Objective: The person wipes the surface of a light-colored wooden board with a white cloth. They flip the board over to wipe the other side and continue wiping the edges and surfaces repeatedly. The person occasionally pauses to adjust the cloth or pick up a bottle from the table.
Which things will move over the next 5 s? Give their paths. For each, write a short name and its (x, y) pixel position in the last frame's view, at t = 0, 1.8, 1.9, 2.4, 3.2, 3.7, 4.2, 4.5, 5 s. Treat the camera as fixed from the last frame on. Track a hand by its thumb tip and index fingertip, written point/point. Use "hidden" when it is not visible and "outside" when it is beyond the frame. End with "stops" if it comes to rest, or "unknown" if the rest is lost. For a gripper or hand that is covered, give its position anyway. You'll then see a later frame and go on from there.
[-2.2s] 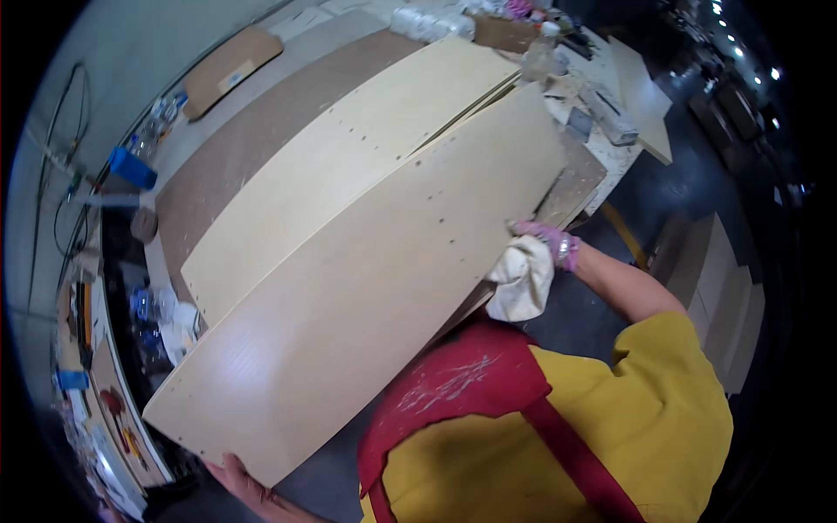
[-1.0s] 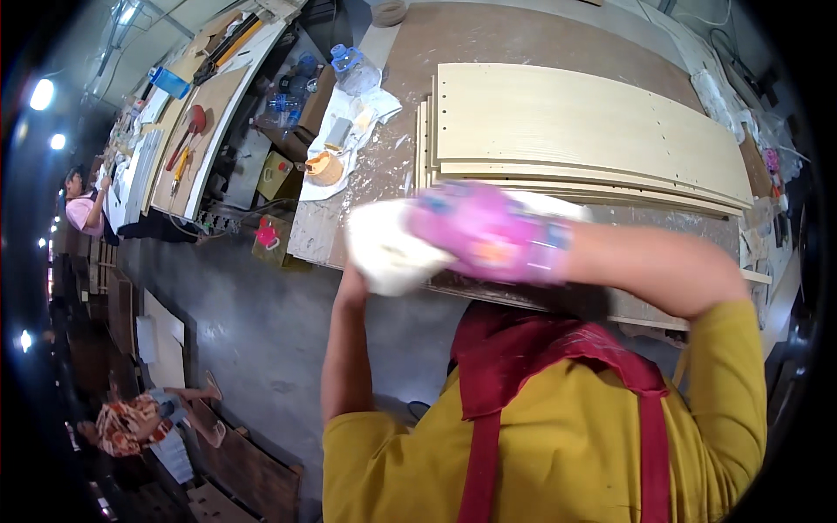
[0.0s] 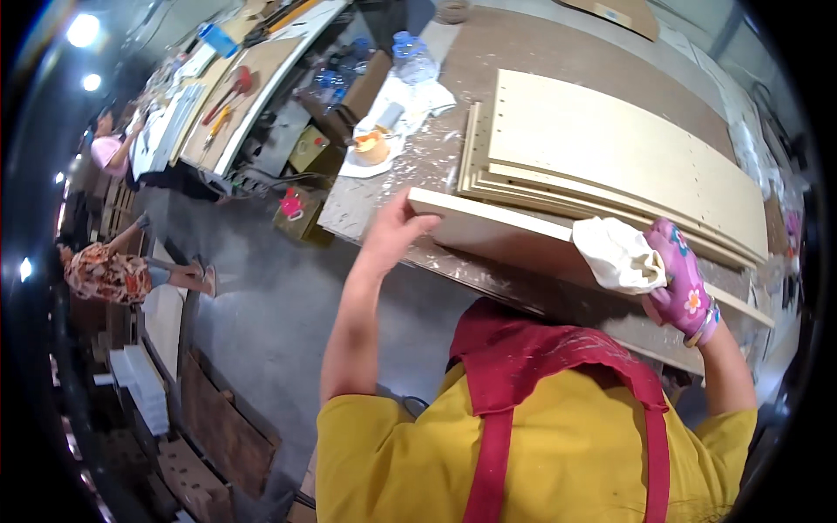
white cloth: (617, 255) (729, 328) (734, 323) (756, 328) (732, 328) (768, 339) (743, 301) (715, 232) (410, 152)
light wooden board: (549, 248) (711, 309) (712, 301) (706, 293) (686, 292) (710, 315) (645, 295) (604, 270) (547, 227)
left hand: (438, 222)/(436, 200) (682, 306)/(687, 286) (693, 306)/(698, 289) (698, 304)/(696, 289) (699, 317)/(704, 304) (706, 323)/(709, 308) (645, 293)/(635, 260) (602, 273)/(589, 247) (627, 251)/(617, 245)
right hand: (636, 278)/(641, 248) (738, 323)/(730, 320) (748, 317)/(738, 309) (758, 336)/(757, 320) (735, 331)/(731, 316) (764, 357)/(762, 339) (748, 313)/(751, 291) (733, 219)/(727, 199) (438, 143)/(432, 149)

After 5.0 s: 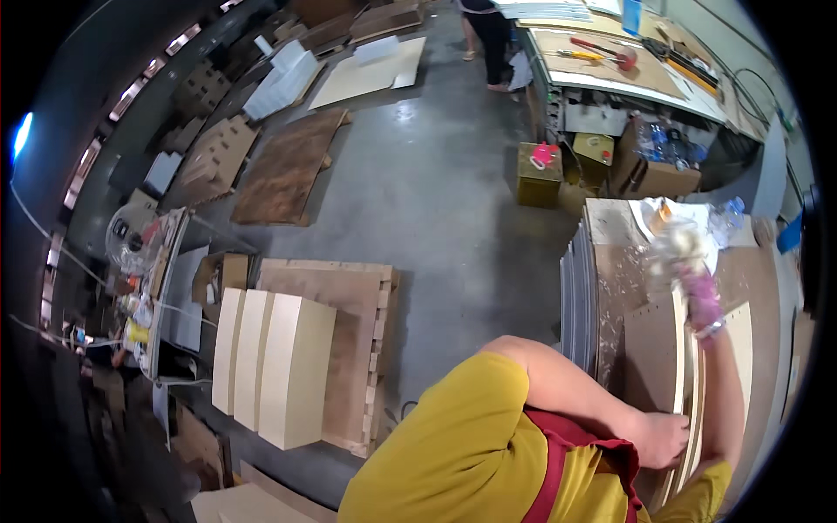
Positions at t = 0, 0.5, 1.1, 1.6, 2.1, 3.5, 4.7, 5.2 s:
white cloth: (672, 255) (632, 284) (646, 287) (745, 439) outside outside hidden (644, 488)
light wooden board: (660, 392) (652, 379) (646, 381) (654, 411) (660, 464) (616, 452) (625, 468) (641, 428)
left hand: (662, 462)/(664, 452) (666, 463)/(665, 451) (663, 460)/(664, 449) (648, 467)/(664, 445) (666, 460)/(677, 436) (657, 428)/(654, 420) (574, 447)/(612, 445) (631, 481)/(631, 480)
right hand: (688, 274)/(680, 271) (655, 284)/(640, 289) (679, 285)/(662, 276) (753, 451)/(764, 429) outside outside unknown

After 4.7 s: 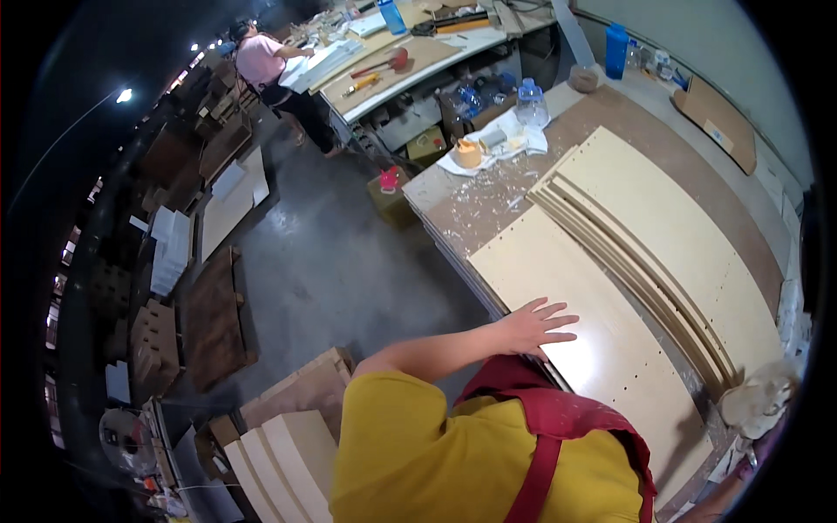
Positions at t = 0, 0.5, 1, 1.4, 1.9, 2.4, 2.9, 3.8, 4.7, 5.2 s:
white cloth: hidden (631, 341) (520, 317) (496, 322) (508, 336) (410, 331) (457, 354) (424, 364) (491, 371) (509, 346)
light wooden board: (602, 343) (523, 261) stops
left hand: (542, 364)/(573, 336) (606, 346)/(611, 346) (463, 296)/(466, 298) (407, 309)/(408, 292) (446, 300)/(461, 305) (348, 295)/(379, 287) (386, 329)/(389, 313) (401, 322)/(427, 323) (459, 351)/(483, 348) (507, 304)/(516, 312)

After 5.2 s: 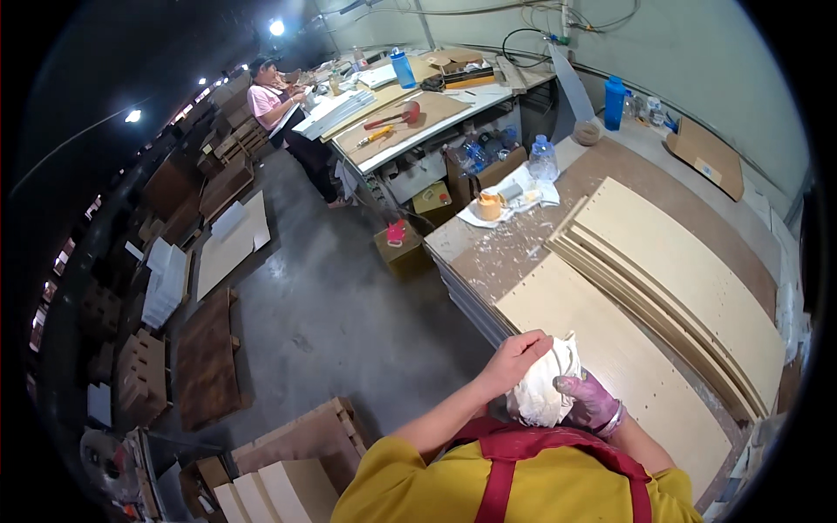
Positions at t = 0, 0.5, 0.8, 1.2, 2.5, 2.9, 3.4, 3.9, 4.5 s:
white cloth: (545, 380) (512, 309) (510, 299) (490, 304) (474, 297) (470, 298) (467, 302) (470, 308) (468, 311)
left hand: (542, 343)/(548, 349) (412, 421)/(417, 422) (407, 413)/(412, 415) (417, 430)/(423, 419) (427, 417)/(428, 411) (427, 428)/(427, 427) (411, 435)/(421, 433) (426, 429)/(422, 427) (432, 433)/(431, 432)
right hand: (560, 381)/(540, 360) (533, 295)/(517, 287) (528, 286)/(515, 280) (512, 282)/(495, 282) (495, 276)/(476, 282) (483, 276)/(466, 283) (484, 288)/(465, 292) stops

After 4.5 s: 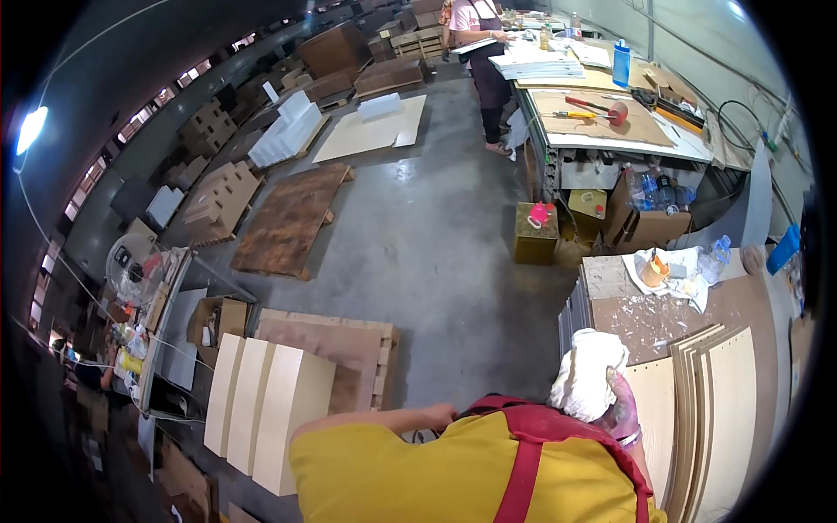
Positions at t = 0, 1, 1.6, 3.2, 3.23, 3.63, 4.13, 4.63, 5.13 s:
white cloth: (588, 374) (581, 373) (574, 371) (673, 434) (673, 435) (665, 479) outside hidden hidden
left hand: (460, 431)/(459, 427) (450, 438)/(451, 436) (443, 439)/(444, 438) (679, 420)/(692, 412) (678, 422)/(690, 414) (682, 460)/(688, 455) unknown
right hand: (615, 370)/(594, 356) (606, 368)/(584, 357) (595, 368)/(575, 358) (675, 450)/(679, 441) (677, 449)/(681, 440) (646, 504)/(657, 500) unknown

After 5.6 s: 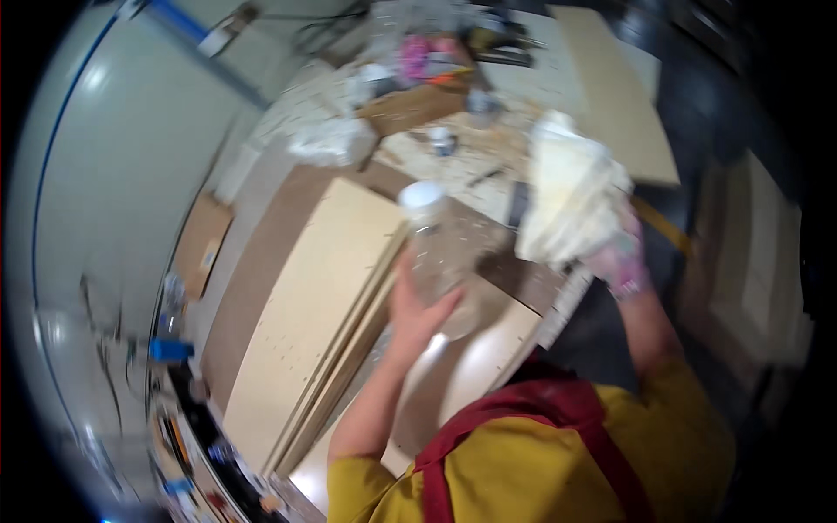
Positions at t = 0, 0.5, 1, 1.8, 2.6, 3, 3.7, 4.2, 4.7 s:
white cloth: (569, 192) (489, 260) (500, 284) (507, 294) (541, 242) (594, 227) (571, 274) (547, 244) (353, 280)
clear bottle with white cap: (438, 261) (457, 309) (423, 309) (427, 295) (483, 266) (459, 140) (432, 150) (441, 145) hidden
light wooden board: (303, 314) (303, 314) (303, 314) (303, 314) (303, 314) (303, 314) (303, 314) (303, 314) (318, 304)
left hand: (465, 290)/(425, 244) (436, 343)/(429, 289) (412, 324)/(433, 275) (418, 299)/(450, 259) (467, 299)/(467, 242) (474, 161)/(446, 134) (455, 150)/(420, 134) (300, 384)/(309, 376) (242, 452)/(248, 444)
right hand: (617, 193)/(583, 178) (513, 246)/(491, 242) (516, 263)/(496, 259) (530, 262)/(503, 266) (576, 219)/(538, 211) (631, 217)/(598, 200) (607, 262)/(577, 250) (571, 255)/(559, 232) (373, 267)/(352, 263)

